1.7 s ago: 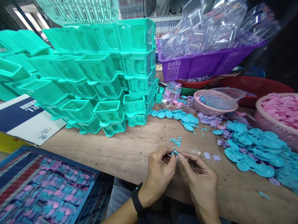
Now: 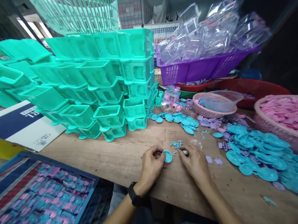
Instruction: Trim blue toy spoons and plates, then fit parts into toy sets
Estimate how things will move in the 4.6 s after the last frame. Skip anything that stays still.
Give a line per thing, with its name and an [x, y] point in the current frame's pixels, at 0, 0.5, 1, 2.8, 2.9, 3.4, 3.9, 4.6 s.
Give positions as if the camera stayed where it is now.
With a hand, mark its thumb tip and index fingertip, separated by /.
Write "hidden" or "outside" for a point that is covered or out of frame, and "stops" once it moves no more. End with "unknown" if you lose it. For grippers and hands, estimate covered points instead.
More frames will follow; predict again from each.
small white-handled tool: [185, 152] [178, 161] [185, 162] hidden hidden [187, 147] [196, 164] [184, 165]
blue toy plate: [167, 156] [173, 157] [175, 156] hidden hidden hidden hidden hidden
blue toy plate: hidden hidden hidden [160, 120] [161, 121] [160, 148] [168, 157] [173, 157]
left hand: [166, 154]/[165, 154] [170, 154]/[173, 155] [172, 157]/[177, 159] [156, 122]/[158, 122] [156, 123]/[158, 123] [155, 147]/[159, 148] [165, 156]/[169, 156] [171, 157]/[175, 162]
right hand: [180, 150]/[177, 150] [179, 157]/[179, 154] [180, 157]/[178, 158] [248, 137]/[242, 136] [248, 137]/[242, 136] [184, 145]/[180, 145] [188, 159]/[187, 159] [178, 160]/[175, 160]

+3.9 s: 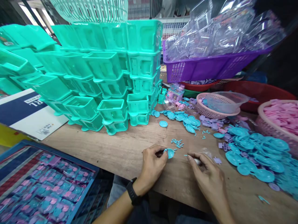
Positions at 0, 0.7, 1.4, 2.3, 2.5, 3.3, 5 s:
small white-handled tool: [197, 161] [185, 161] hidden hidden [182, 162] [187, 160] hidden
blue toy plate: [163, 124] [163, 124] hidden [171, 156] [178, 159] [178, 157] hidden
left hand: [167, 152]/[170, 152] [172, 153]/[176, 158] [163, 126]/[166, 125] [166, 152]/[170, 150] [173, 156]/[178, 154] [173, 154]/[179, 153] [158, 120]/[161, 120]
right hand: [189, 156]/[187, 156] [180, 156]/[177, 156] unknown

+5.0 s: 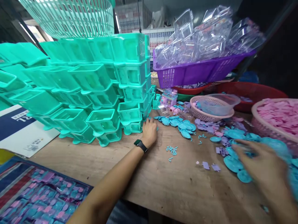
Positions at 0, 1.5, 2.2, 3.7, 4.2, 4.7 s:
small white-handled tool: hidden hidden [175, 169] [297, 154] [185, 156] [190, 160]
blue toy plate: [157, 128] [165, 165] [168, 163] hidden hidden hidden
blue toy plate: hidden hidden hidden hidden [167, 139] [159, 157]
left hand: [153, 128]/[156, 127] [159, 163]/[165, 161] [165, 160]/[170, 156] [186, 137]/[190, 135] [164, 136]/[168, 134] [154, 153]/[158, 147]
right hand: [220, 145]/[219, 143] [180, 148]/[179, 150] [173, 164]/[171, 166] [282, 142]/[281, 151] [180, 153]/[177, 153] [182, 159]/[179, 157]

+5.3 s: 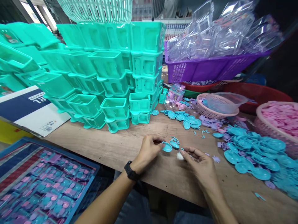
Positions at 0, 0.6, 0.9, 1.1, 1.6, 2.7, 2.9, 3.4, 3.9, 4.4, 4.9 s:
small white-handled tool: [180, 156] hidden hidden hidden hidden hidden hidden [190, 156] [191, 155] [191, 154] hidden
blue toy plate: [167, 147] [175, 155] [175, 155] [175, 154] [175, 154] hidden hidden hidden hidden hidden hidden
blue toy plate: hidden hidden hidden hidden hidden hidden [180, 127] [164, 141] [166, 146] [168, 150] [177, 155]
left hand: [163, 145]/[167, 143] [173, 150]/[178, 149] [173, 149]/[179, 149] [172, 149]/[178, 148] [171, 149]/[178, 149] [184, 125]/[188, 125] [176, 126]/[179, 126] [165, 138]/[162, 138] [167, 146]/[166, 142] [167, 148]/[169, 145] [175, 152]/[180, 152]

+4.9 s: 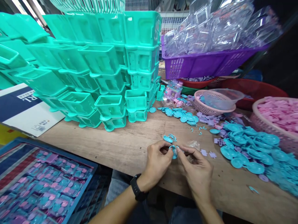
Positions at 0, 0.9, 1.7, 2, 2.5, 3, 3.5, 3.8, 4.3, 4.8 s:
blue toy plate: [168, 139] [168, 139] [168, 139] [170, 141] [163, 143] [165, 151] [172, 159] [174, 161] [173, 162] [203, 147]
blue toy plate: [174, 152] [174, 148] [225, 144] hidden hidden hidden hidden hidden hidden hidden
left hand: [172, 149]/[177, 149] [173, 148]/[177, 150] [174, 144]/[175, 139] [165, 135]/[162, 135] [159, 142]/[162, 142] [160, 149]/[165, 147] [169, 154]/[173, 154] [169, 156]/[174, 158] [171, 155]/[174, 160] [186, 144]/[185, 143]
right hand: [178, 150]/[178, 148] [176, 147]/[178, 146] [225, 137]/[224, 138] [244, 129]/[241, 130] [177, 141]/[175, 143] [177, 145]/[174, 146] [176, 149]/[176, 150] [174, 151]/[174, 151] [175, 152]/[173, 155] [210, 144]/[208, 143]

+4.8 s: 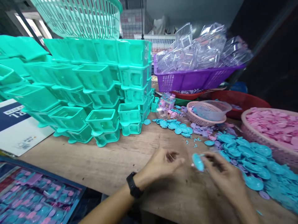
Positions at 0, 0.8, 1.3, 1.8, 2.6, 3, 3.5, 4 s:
small white-handled tool: hidden [176, 154] [182, 165] [180, 169] [176, 177] [177, 175] [185, 171] hidden
blue toy plate: hidden [159, 136] [157, 158] [165, 172] [165, 168] [166, 168] [173, 166] hidden
left hand: [181, 160]/[180, 158] [153, 136]/[156, 134] [154, 157]/[153, 157] [163, 171]/[166, 171] [164, 169]/[169, 166] [164, 168]/[169, 167] [175, 170]/[179, 166] [164, 133]/[163, 131]
right hand: [204, 159]/[203, 158] [171, 152]/[168, 153] [174, 162]/[172, 161] [169, 170]/[169, 168] [170, 170]/[169, 170] [171, 169]/[169, 169] [179, 164]/[176, 166] [249, 147]/[243, 147]

